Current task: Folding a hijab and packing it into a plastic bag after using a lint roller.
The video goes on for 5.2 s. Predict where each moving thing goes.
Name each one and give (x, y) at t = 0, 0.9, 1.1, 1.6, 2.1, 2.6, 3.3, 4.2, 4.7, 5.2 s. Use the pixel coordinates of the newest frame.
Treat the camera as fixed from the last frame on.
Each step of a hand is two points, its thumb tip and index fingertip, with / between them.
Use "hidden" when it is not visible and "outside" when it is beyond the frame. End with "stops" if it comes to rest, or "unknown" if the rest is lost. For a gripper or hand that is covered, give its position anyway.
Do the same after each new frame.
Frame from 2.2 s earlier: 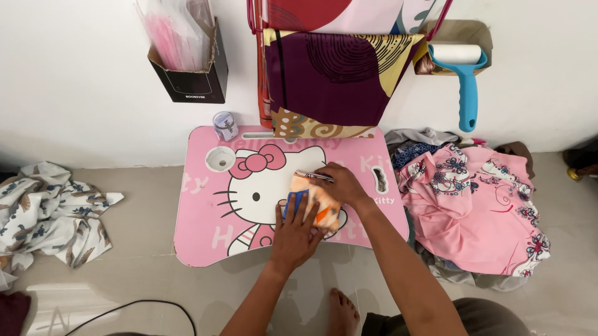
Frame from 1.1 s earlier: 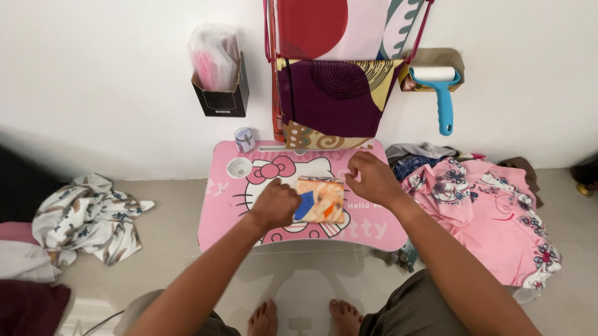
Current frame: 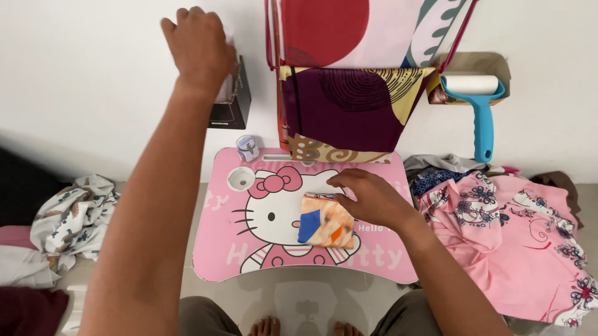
clear plastic bag: hidden (328, 153) (312, 190) (279, 221) (271, 232) stops
left hand: (216, 43)/(214, 41) (316, 195)/(323, 194) (286, 217)/(294, 218) (275, 250)/(270, 244) (270, 213)/(260, 202) (244, 146)/(241, 145) (237, 140)/(240, 142) (305, 200)/(306, 184) (314, 211)/(316, 191) (319, 213)/(313, 197)
right hand: (337, 195)/(330, 185) (323, 196)/(333, 158) (324, 186)/(324, 179) (318, 208)/(313, 195) (341, 213)/(334, 198) (346, 205)/(339, 190) (349, 196)/(346, 194) (333, 200)/(333, 194) (334, 206)/(333, 201) (330, 213)/(330, 187)

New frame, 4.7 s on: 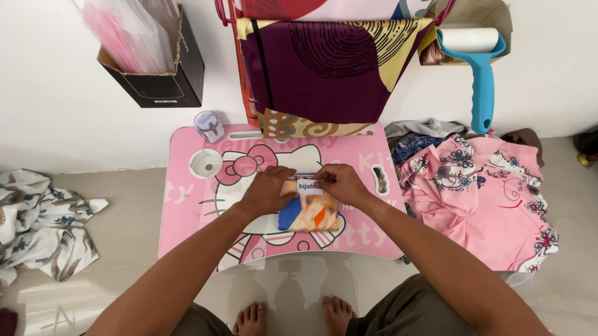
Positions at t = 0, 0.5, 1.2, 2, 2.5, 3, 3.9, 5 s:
folded orange and blue hijab: (309, 205) (310, 203) (305, 184) (306, 199) (310, 186) (310, 195) (311, 168) (301, 208)
left hand: (296, 194)/(296, 171) (301, 195)/(293, 176) (304, 198)/(302, 176) (306, 197)/(299, 175) (301, 185)/(300, 162) (291, 197)/(296, 176) (277, 202)/(277, 153) (286, 172)/(287, 176)
right hand: (317, 186)/(315, 180) (314, 193)/(311, 165) (315, 191)/(318, 181) (307, 193)/(311, 169) (310, 188)/(313, 162) (325, 189)/(312, 176) (364, 163)/(342, 154) (312, 214)/(291, 186)

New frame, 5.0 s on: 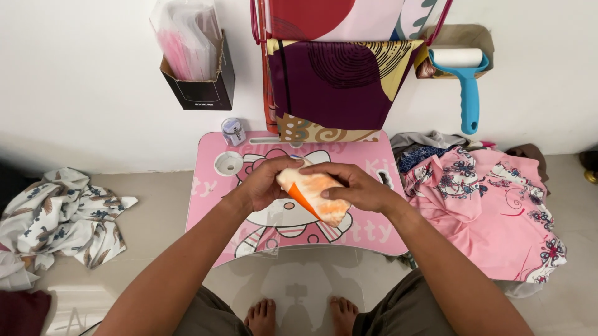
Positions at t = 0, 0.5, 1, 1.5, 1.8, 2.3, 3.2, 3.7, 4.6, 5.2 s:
folded orange and blue hijab: (313, 193) (340, 179) (331, 193) (318, 208) (317, 208) (317, 210) (313, 195) (322, 196) (331, 172) (323, 189)
clear plastic bag: (264, 213) (264, 213) (267, 213) (269, 212) (268, 211) (269, 211) (278, 196) (277, 194) (280, 177) (292, 179)
left hand: (301, 161)/(301, 167) (283, 202)/(271, 186) (280, 205)/(281, 204) (290, 212)/(290, 209) (288, 208)/(289, 207) (287, 204)/(288, 204) (285, 171)/(288, 173) (284, 165)/(291, 169) (293, 178)/(297, 172) (302, 194)/(305, 158)
right hand: (323, 194)/(305, 173) (350, 187)/(334, 167) (343, 201)/(324, 185) (325, 216)/(307, 203) (327, 215)/(309, 205) (328, 217)/(309, 206) (326, 205)/(308, 189) (335, 204)/(316, 189) (340, 182)/(327, 159) (335, 197)/(316, 180)

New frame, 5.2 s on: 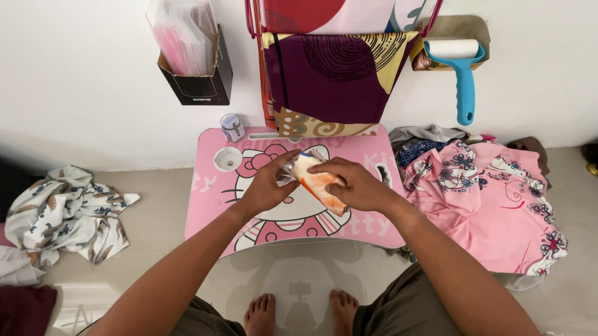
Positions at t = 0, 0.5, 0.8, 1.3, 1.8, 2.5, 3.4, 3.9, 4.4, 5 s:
folded orange and blue hijab: (319, 182) (320, 189) (319, 191) (327, 180) (322, 187) (317, 177) (310, 134) (303, 137) (289, 131) (283, 125)
clear plastic bag: (288, 172) (295, 176) (297, 178) (301, 165) (279, 172) (292, 161) (284, 125) (284, 126) (277, 128) (287, 126)
left hand: (299, 187)/(301, 151) (302, 196)/(308, 155) (302, 202)/(311, 154) (310, 204)/(319, 156) (283, 172)/(295, 169) (300, 167)/(305, 170) (307, 124)/(310, 119) (281, 115)/(298, 114) (270, 121)/(281, 115) (308, 143)/(309, 137)
right hand: (331, 190)/(312, 173) (332, 194)/(311, 182) (329, 199)/(317, 183) (334, 183)/(324, 154) (335, 187)/(325, 166) (331, 178)/(341, 144) (326, 147)/(359, 102) (317, 158)/(351, 112) (300, 165)/(355, 119) (315, 160)/(367, 123)

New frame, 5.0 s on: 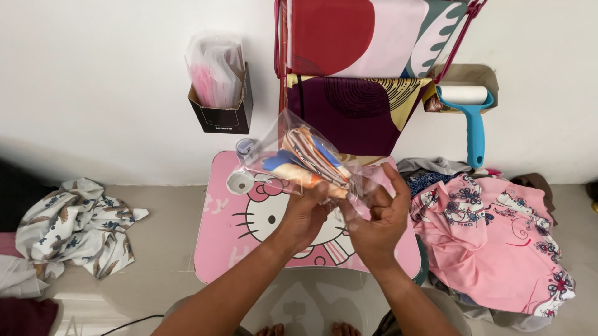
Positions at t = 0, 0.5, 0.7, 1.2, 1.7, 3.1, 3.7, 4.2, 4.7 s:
folded orange and blue hijab: (306, 164) (304, 168) (307, 170) (292, 165) (268, 163) (278, 169) (282, 170) (290, 174) (296, 179)
clear plastic bag: (310, 166) (311, 175) (315, 176) (314, 176) (289, 178) (294, 188) (298, 187) (307, 187) (313, 191)
small white brand label card: hidden hidden hidden hidden (266, 168) (273, 176) (278, 176) (287, 181) (299, 187)
left hand: (329, 183)/(329, 175) (308, 173)/(320, 162) (275, 158)/(311, 151) (287, 161)/(303, 161) (253, 154)/(270, 154) (253, 157)/(284, 163) (255, 156)/(288, 152) (272, 161)/(304, 166) (284, 168)/(295, 163)
right hand: (336, 200)/(388, 169) (332, 205)/(383, 170) (336, 204)/(384, 170) (339, 204)/(389, 166) (350, 204)/(362, 197) (330, 245)/(308, 215) (338, 234)/(302, 208) (326, 225)/(305, 195) (317, 208)/(315, 188)

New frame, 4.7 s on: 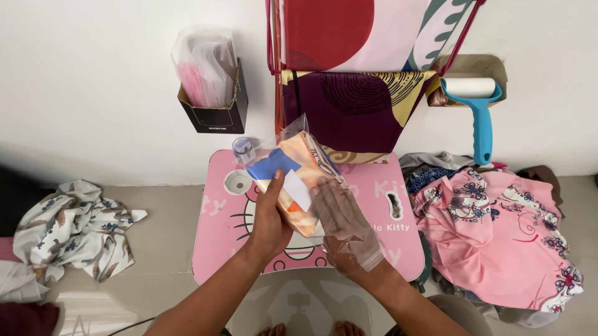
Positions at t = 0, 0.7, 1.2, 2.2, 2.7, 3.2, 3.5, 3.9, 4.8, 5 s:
small white brand label card: (297, 190) (300, 191) (302, 195) (286, 190) (298, 190) (284, 180) (293, 186) (296, 182) (302, 195) (306, 197)
left hand: (281, 171)/(293, 165) (289, 182)/(302, 170) (291, 180)/(306, 178) (270, 173)/(288, 165) (296, 184)/(307, 177) (279, 175)/(296, 173) (291, 182)/(304, 187) (299, 190)/(308, 177) (278, 174)/(305, 177) (273, 172)/(300, 175)
right hand: (317, 211)/(314, 191) (327, 226)/(319, 191) (315, 221)/(317, 187) (322, 240)/(317, 236) (347, 240)/(327, 236) (331, 234)/(323, 203) (331, 227)/(317, 197) (329, 219)/(315, 190) (325, 241)/(315, 203) (355, 246)/(321, 199)

